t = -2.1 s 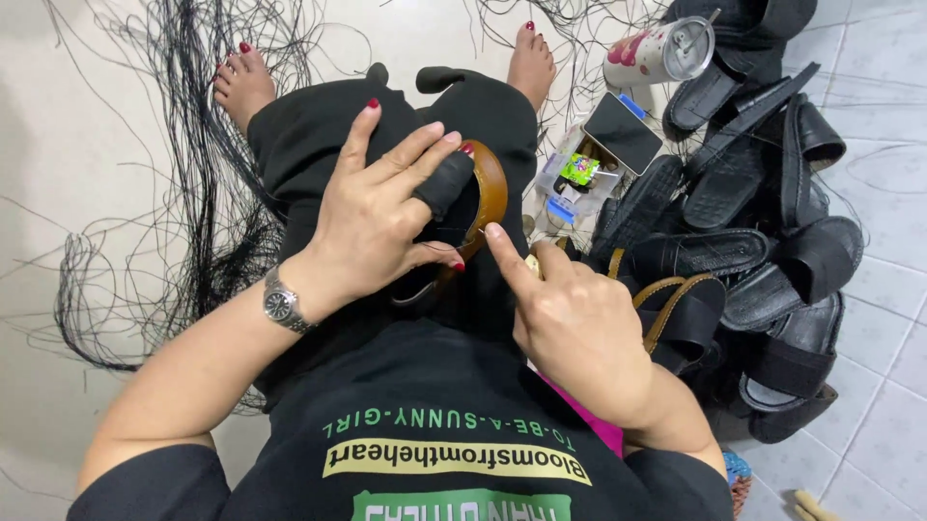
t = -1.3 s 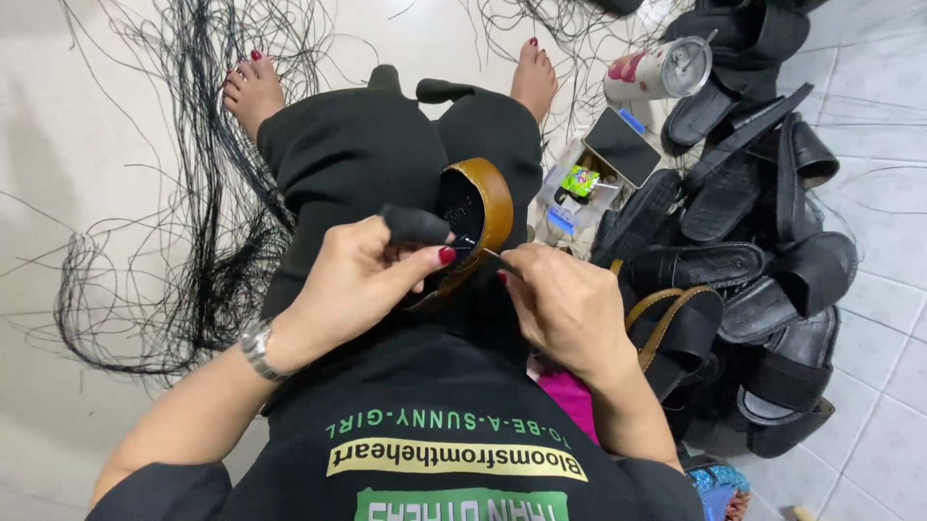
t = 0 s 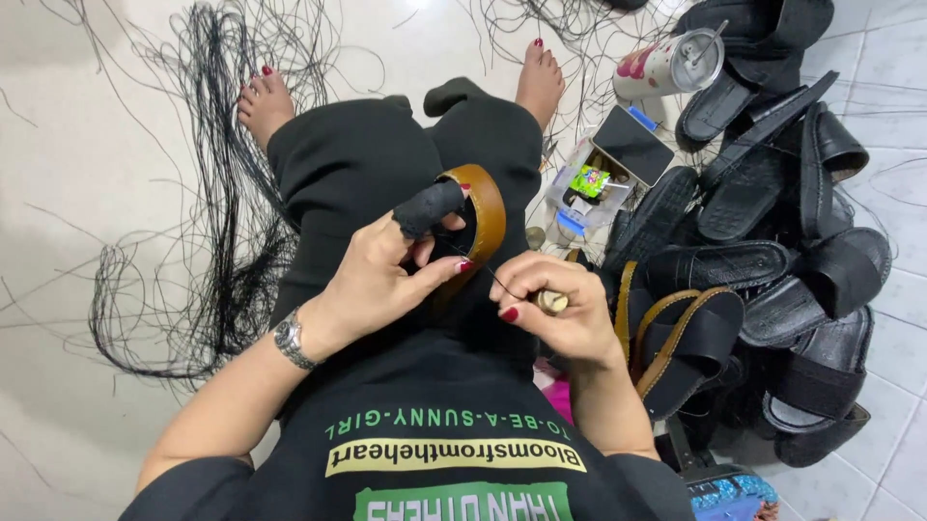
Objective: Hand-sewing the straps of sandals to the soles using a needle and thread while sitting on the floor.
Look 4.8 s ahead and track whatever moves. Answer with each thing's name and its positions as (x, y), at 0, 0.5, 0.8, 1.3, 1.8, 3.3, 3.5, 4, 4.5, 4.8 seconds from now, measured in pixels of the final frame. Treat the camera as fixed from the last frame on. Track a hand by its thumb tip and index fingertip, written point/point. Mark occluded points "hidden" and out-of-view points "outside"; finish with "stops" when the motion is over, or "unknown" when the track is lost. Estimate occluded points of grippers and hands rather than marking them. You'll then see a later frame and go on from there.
black sandal with tan sole edge: (469, 234) (460, 239) (460, 239) (457, 244) (459, 232) (472, 224) (472, 224) (473, 216) stops
wooden-handled sewing awl: (550, 300) (530, 314) (659, 261) (492, 239) (507, 261) (545, 277) (537, 276) (537, 277) (515, 265) (509, 257)
black sewing thread strand: (495, 281) (483, 282) (444, 237) (418, 229) (450, 262) (409, 205) (409, 222) (451, 237) (451, 237) (447, 248)
left hand: (461, 261)/(459, 219) (428, 302)/(425, 290) (222, 170)/(171, 161) (439, 316)/(400, 334) (430, 273)/(402, 296) (93, 237)/(70, 225) (207, 182)/(118, 127) (460, 251)/(440, 198) (464, 250)/(449, 186) (436, 271)/(397, 274)
right hand: (497, 308)/(505, 311) (492, 312)/(471, 288) (713, 252)/(723, 255) (482, 214)/(492, 172) (461, 247)/(479, 196) (542, 295)/(518, 252) (525, 283)/(501, 244) (535, 291)/(502, 234) (510, 278)/(488, 238) (499, 267)/(504, 237)

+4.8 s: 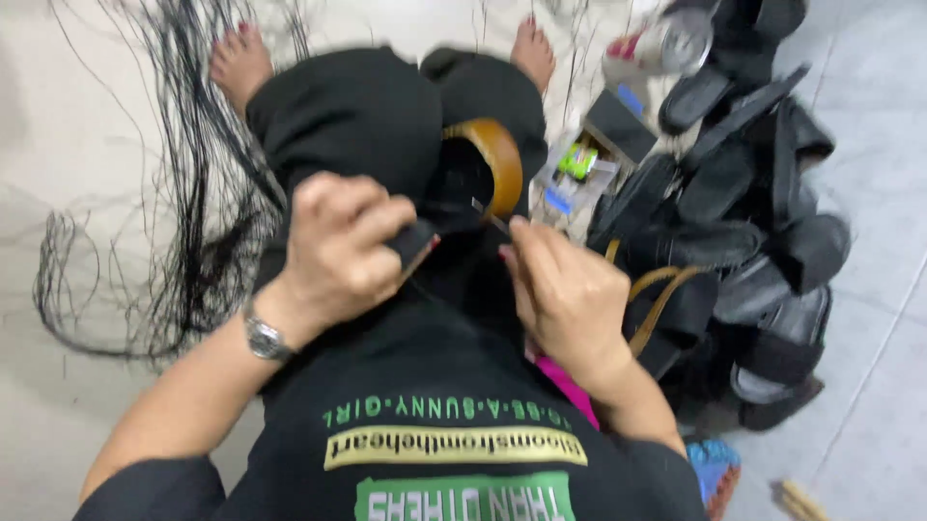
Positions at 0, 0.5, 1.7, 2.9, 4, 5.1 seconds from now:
black sandal with tan sole edge: (478, 179) (478, 179) (481, 189) (484, 197) (477, 181) (475, 178)
wooden-handled sewing awl: (514, 233) (523, 239) (563, 269) (534, 281) (514, 219) (529, 246)
black sewing thread strand: (449, 221) (445, 215) (492, 245) (463, 247) (421, 196) (474, 220)
left hand: (439, 245)/(396, 248) (442, 239)/(397, 253) (467, 234)/(469, 199) (439, 271)/(435, 257) (443, 276)/(428, 274) (464, 200)/(417, 232)
right hand: (503, 244)/(510, 211) (508, 240)/(510, 222) (514, 281)/(516, 282) (490, 272)/(482, 253) (471, 208)/(504, 143) (488, 224)/(488, 231)

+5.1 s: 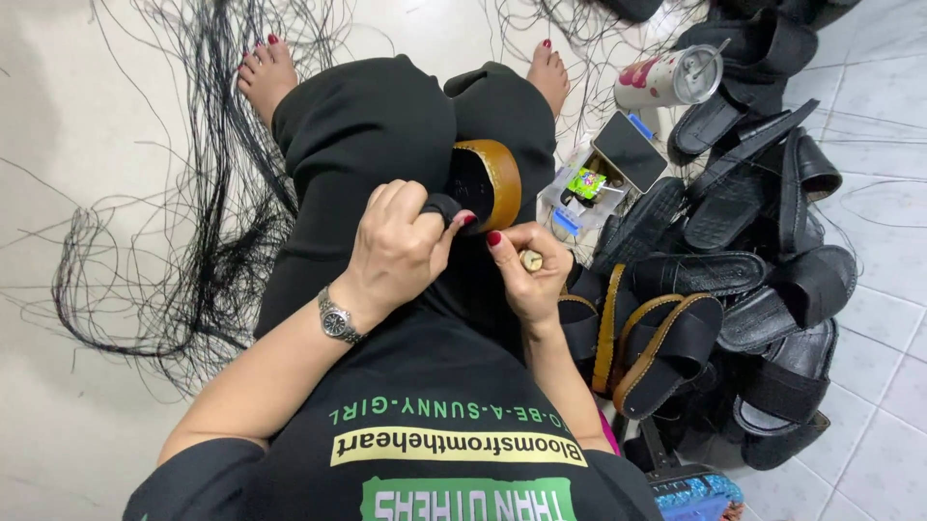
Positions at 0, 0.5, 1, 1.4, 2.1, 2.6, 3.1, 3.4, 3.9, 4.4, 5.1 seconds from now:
black sandal with tan sole edge: (481, 188) (481, 188) (481, 188) (497, 196) (489, 198) (492, 200) (492, 200) (503, 190) (489, 204) (493, 188) (493, 188)
wooden-handled sewing awl: (532, 259) (556, 327) (549, 258) (545, 267) (516, 257) (519, 260) (539, 277) (570, 307) (545, 276) (516, 275) (786, 314)
black sewing thread strand: (479, 232) (403, 212) (449, 225) (474, 235) (474, 235) (464, 241) (495, 247) (521, 253) (502, 258) (472, 243) (488, 232)
left hand: (470, 211)/(423, 240) (243, 166)/(243, 151) (414, 226)/(361, 187) (477, 231)/(474, 175) (482, 246)/(475, 168) (446, 277)/(443, 245) (478, 264)/(480, 251) (490, 232)/(464, 238) (477, 247)/(478, 193) (443, 266)/(441, 256) (198, 112)/(150, 92)
right hand: (493, 236)/(492, 244) (539, 339)/(506, 303) (540, 276)/(513, 228) (535, 286)/(517, 222) (518, 277)/(498, 238) (511, 270)/(508, 247) (537, 280)/(513, 247) (540, 299)/(535, 269) (520, 272)/(517, 280) (490, 257)/(478, 241) (793, 284)/(779, 285)

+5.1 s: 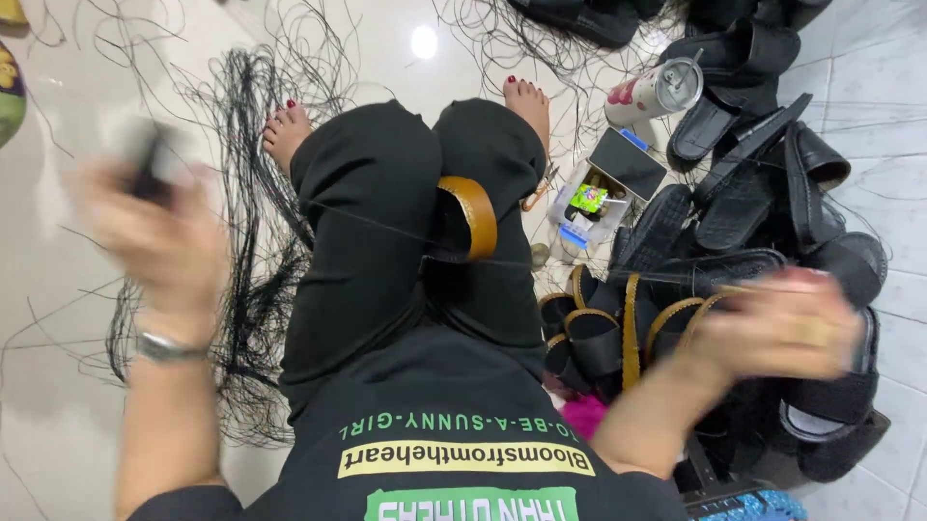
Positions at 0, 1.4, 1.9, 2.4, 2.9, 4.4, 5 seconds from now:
black sandal with tan sole edge: (463, 221) (463, 221) (463, 221) (476, 207) (476, 214) (466, 219) (466, 219)
wooden-handled sewing awl: (782, 321) (523, 342) (533, 277) (530, 275) (502, 264) (529, 308) (550, 298)
black sewing thread strand: (463, 258) (456, 300) (393, 257) (458, 243) (458, 243) (482, 279) (476, 282)
left hand: (196, 169)/(151, 156) (457, 270)/(406, 283) (167, 220)/(118, 216) (468, 253)/(442, 222) (469, 253)/(456, 196) (463, 263)/(458, 245) (443, 286)/(435, 279)
right hand: (787, 290)/(771, 292) (469, 331)/(465, 318) (526, 296)/(495, 252) (531, 295)/(500, 234) (506, 281)/(484, 241) (499, 308)/(500, 306) (524, 302)/(508, 293)

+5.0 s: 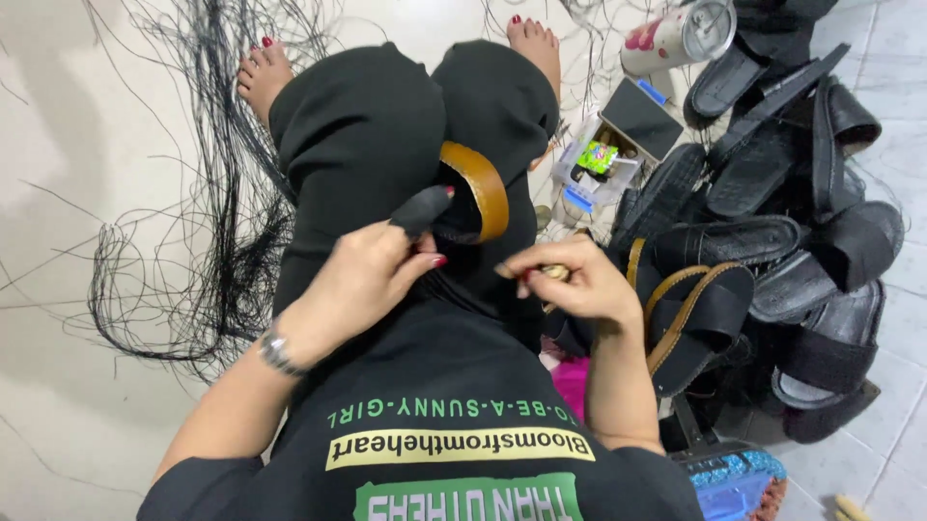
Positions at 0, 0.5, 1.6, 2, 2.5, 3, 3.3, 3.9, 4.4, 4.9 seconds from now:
black sandal with tan sole edge: (472, 194) (472, 194) (472, 194) (472, 194) (472, 194) (470, 190) (460, 182) (453, 197) stops
wooden-handled sewing awl: (552, 272) (877, 312) (530, 273) (570, 267) (536, 249) (528, 257) (502, 235) (489, 260) (492, 256) (551, 295)
black sewing thread strand: (471, 260) (438, 212) (443, 237) (385, 217) (407, 223) (407, 223) (407, 223) (415, 243) (449, 248) (473, 261)
left hand: (434, 262)/(426, 254) (31, 148)/(17, 152) (431, 218)/(381, 234) (183, 175)/(185, 161) (422, 255)/(368, 218) (465, 229)/(433, 204) (463, 224)/(436, 168) (422, 275)/(434, 260) (438, 263)/(443, 247) (461, 247)/(447, 237)
right hand: (523, 277)/(506, 268) (924, 297)/(901, 305) (483, 266)/(480, 266) (550, 284)/(529, 234) (532, 262)/(493, 219) (528, 278)/(495, 215) (502, 257)/(478, 203) (482, 271)/(485, 250) (495, 265)/(485, 247) (503, 297)/(504, 291)

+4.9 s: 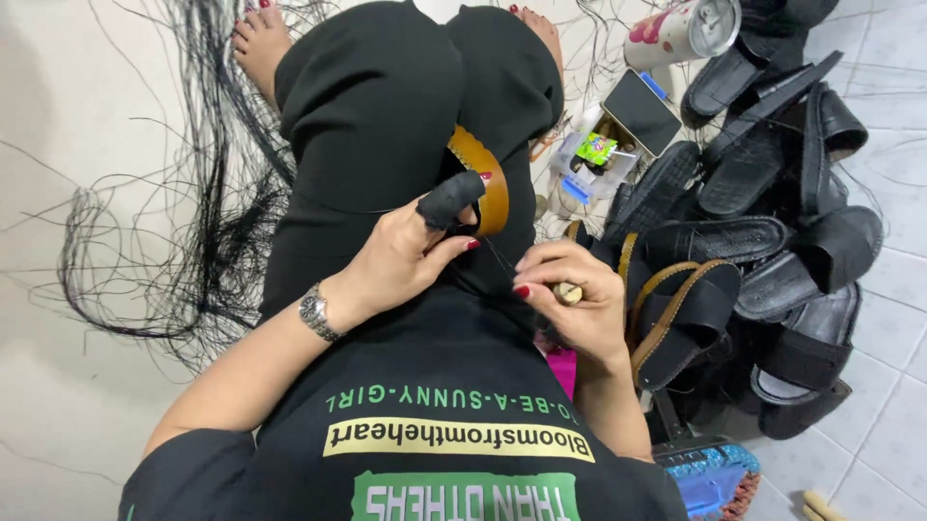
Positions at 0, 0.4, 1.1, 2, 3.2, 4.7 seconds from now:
wooden-handled sewing awl: (566, 292) (602, 259) (920, 330) (535, 253) (550, 255) (561, 304)
black sewing thread strand: (497, 255) (533, 249) (463, 225) (476, 232) (472, 229) (496, 284)
left hand: (479, 238)/(465, 226) (491, 250)/(473, 228) (66, 126)/(42, 131) (466, 206)/(421, 234) (477, 230)/(457, 198) (467, 273)/(474, 257)
right hand: (517, 291)/(518, 286) (557, 271)/(558, 271) (923, 295)/(917, 305) (487, 241)/(492, 244) (550, 279)/(516, 219) (569, 322)/(530, 263)

